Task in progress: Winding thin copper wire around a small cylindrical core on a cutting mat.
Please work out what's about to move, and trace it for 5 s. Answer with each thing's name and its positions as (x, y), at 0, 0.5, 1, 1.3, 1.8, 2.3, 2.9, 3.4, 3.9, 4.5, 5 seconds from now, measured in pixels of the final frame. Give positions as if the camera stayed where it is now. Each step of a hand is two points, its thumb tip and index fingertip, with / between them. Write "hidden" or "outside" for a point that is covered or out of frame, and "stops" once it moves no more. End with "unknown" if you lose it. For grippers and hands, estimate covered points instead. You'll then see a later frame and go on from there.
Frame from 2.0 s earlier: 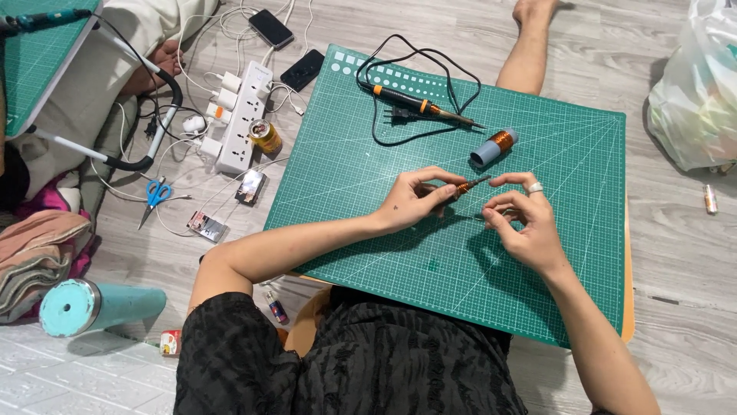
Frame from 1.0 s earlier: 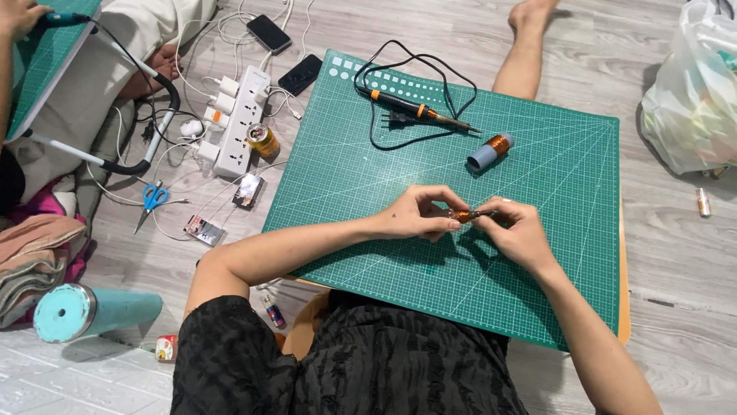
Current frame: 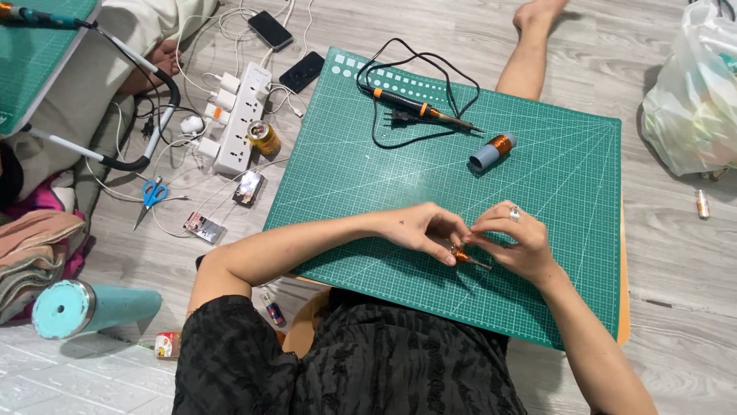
dark cylindrical tool wound with copper wire: (450, 250) (446, 252) (448, 241) (448, 228) (444, 232) (445, 203) (445, 217) (447, 227) (482, 226) (549, 228) (576, 221)
left hand: (452, 268)/(467, 249) (449, 272)/(461, 256) (454, 256)/(464, 241) (454, 236)/(462, 227) (449, 237)/(460, 232) (454, 207)/(462, 203) (459, 211)/(465, 189) (456, 214)/(463, 195) (228, 118)/(221, 118) (259, 55)/(250, 82) (250, 15)/(247, 44)
right hand: (470, 235)/(473, 229) (466, 240)/(471, 237) (478, 234)/(481, 227) (478, 237)/(481, 227) (486, 250)/(488, 239) (473, 216)/(481, 199) (468, 218)/(468, 194) (470, 217)/(465, 203) (512, 224)/(508, 210) (581, 236)/(579, 227) (611, 227)/(611, 220)

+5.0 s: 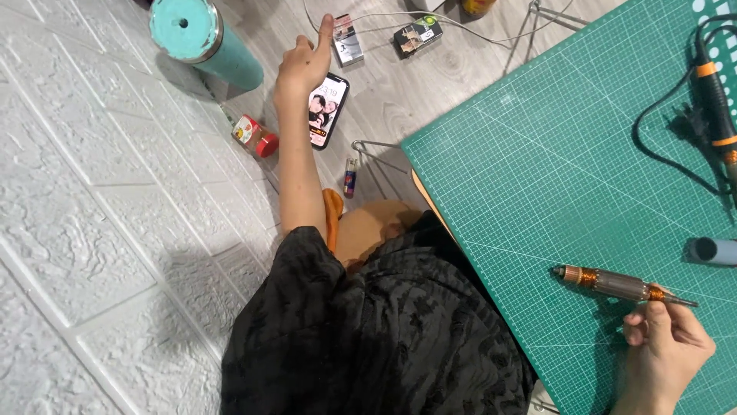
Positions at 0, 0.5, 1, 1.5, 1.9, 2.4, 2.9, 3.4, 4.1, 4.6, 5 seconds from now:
dark cylindrical tool wound with copper wire: (620, 285) (611, 281) (490, 245) (492, 247) (490, 246) (487, 241) (486, 243) (488, 240) stops
left hand: (328, 22)/(310, 45) (336, 31)/(305, 54) (486, 270)/(497, 221) (501, 264)/(509, 235) (503, 257)/(507, 236) (501, 251)/(505, 231) (495, 255)/(503, 230) (488, 250)/(504, 232) (484, 245)/(498, 228) (485, 246)/(497, 229) (494, 246)/(503, 226)
right hand: (658, 299)/(657, 290) (650, 297)/(649, 290) (520, 243)/(521, 231) (512, 246)/(511, 236) (515, 247)/(511, 237) (514, 246)/(509, 231) (513, 247)/(506, 230) (518, 247)/(506, 226) (512, 244)/(504, 224) (513, 243)/(505, 224) (519, 241)/(508, 223)

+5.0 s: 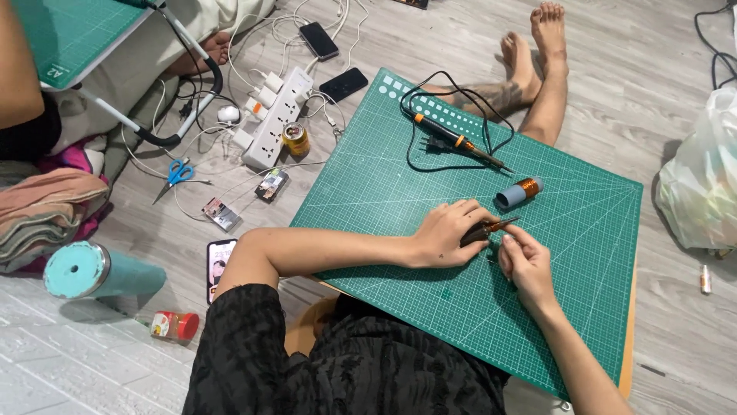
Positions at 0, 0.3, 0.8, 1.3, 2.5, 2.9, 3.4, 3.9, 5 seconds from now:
left hand: (482, 242)/(491, 223) (486, 235)/(498, 218) (484, 235)/(505, 220) (489, 237)/(512, 233) (490, 234)/(503, 222) (486, 245)/(500, 218) (488, 236)/(499, 215) (487, 243)/(495, 210) (487, 231)/(497, 220)

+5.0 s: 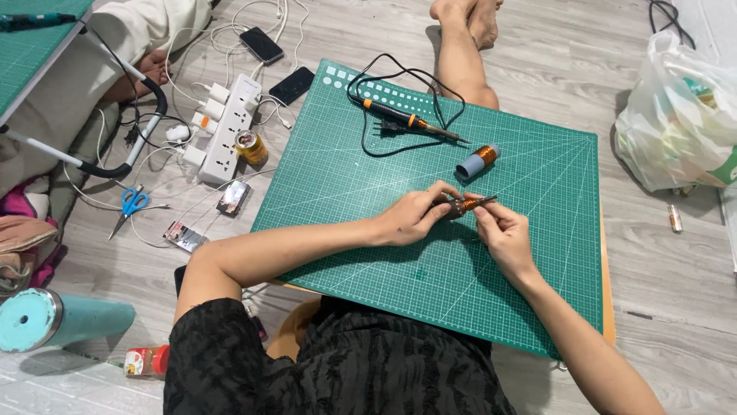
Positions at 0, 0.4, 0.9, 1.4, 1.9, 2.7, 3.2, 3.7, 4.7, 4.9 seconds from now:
dark cylindrical tool wound with copper wire: (450, 209) (447, 209) (448, 212) (449, 207) (443, 195) (442, 230) (440, 236) (443, 224) (438, 197) (438, 197)
left hand: (450, 209)/(458, 196) (454, 220)/(462, 192) (455, 226)/(464, 201) (450, 205)/(474, 191) (444, 186)/(460, 181) (453, 235)/(456, 234) (448, 247)/(462, 239) (453, 226)/(461, 221) (450, 196)/(453, 186) (448, 196)/(452, 187)
right hand: (479, 208)/(467, 193) (480, 208)/(468, 197) (479, 211)/(469, 200) (481, 208)/(468, 198) (472, 212)/(457, 210) (474, 206)/(481, 220) (473, 216)/(482, 226) (477, 219)/(486, 233) (463, 222)/(448, 206) (461, 222)/(447, 210)

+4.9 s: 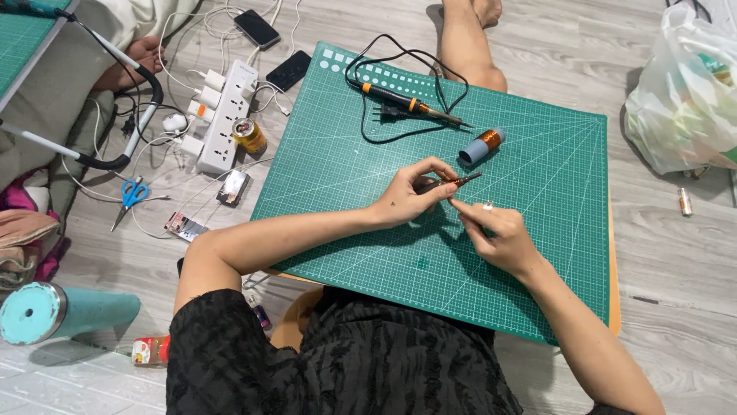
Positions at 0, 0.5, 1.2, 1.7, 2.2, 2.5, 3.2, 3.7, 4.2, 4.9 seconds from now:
dark cylindrical tool wound with copper wire: (440, 188) (440, 204) (442, 238) (446, 225) (447, 213) (446, 206) (445, 202) (447, 216) (451, 215) (447, 206)
left hand: (450, 186)/(454, 177) (452, 203)/(454, 199) (449, 253)/(458, 237) (460, 243)/(461, 229) (464, 223)/(465, 217) (461, 214)/(463, 209) (451, 194)/(459, 191) (452, 229)/(450, 204) (457, 220)/(458, 202) (459, 211)/(464, 195)
right hand: (464, 213)/(449, 201) (471, 204)/(464, 202) (461, 223)/(468, 224) (468, 218)/(479, 225) (480, 217)/(482, 221) (480, 222)/(482, 223) (460, 218)/(455, 216) (465, 220)/(458, 206) (460, 222)/(457, 211) (472, 211)/(464, 201)

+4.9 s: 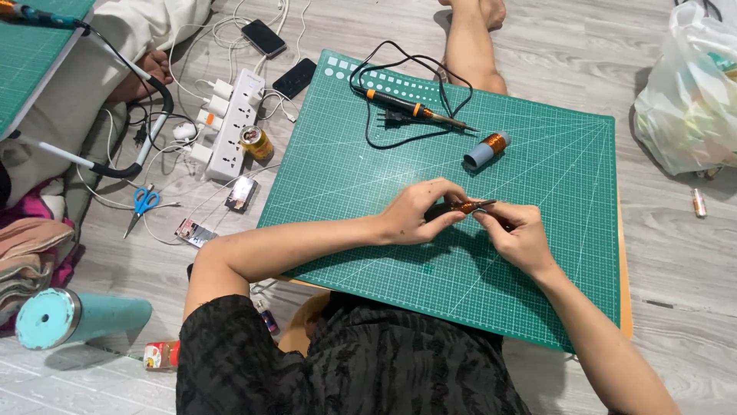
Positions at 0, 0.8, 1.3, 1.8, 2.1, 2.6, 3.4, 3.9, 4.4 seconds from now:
dark cylindrical tool wound with copper wire: (451, 209) (449, 208) (449, 192) (459, 198) (465, 206) (460, 202) (454, 209) (442, 222) (441, 215)
left hand: (464, 213)/(468, 197) (464, 224)/(467, 196) (461, 199)/(465, 180) (458, 194)/(474, 190) (457, 197)/(465, 197) (464, 215)/(461, 188) (462, 203)/(461, 200) (455, 208)/(459, 220) (456, 197)/(456, 213)
right hand: (477, 213)/(469, 203) (481, 204)/(469, 207) (481, 195)/(476, 193) (484, 199)/(478, 178) (482, 207)/(475, 194) (486, 200)/(478, 188) (478, 209)/(470, 195) (473, 212)/(477, 193) (482, 206)/(485, 188)

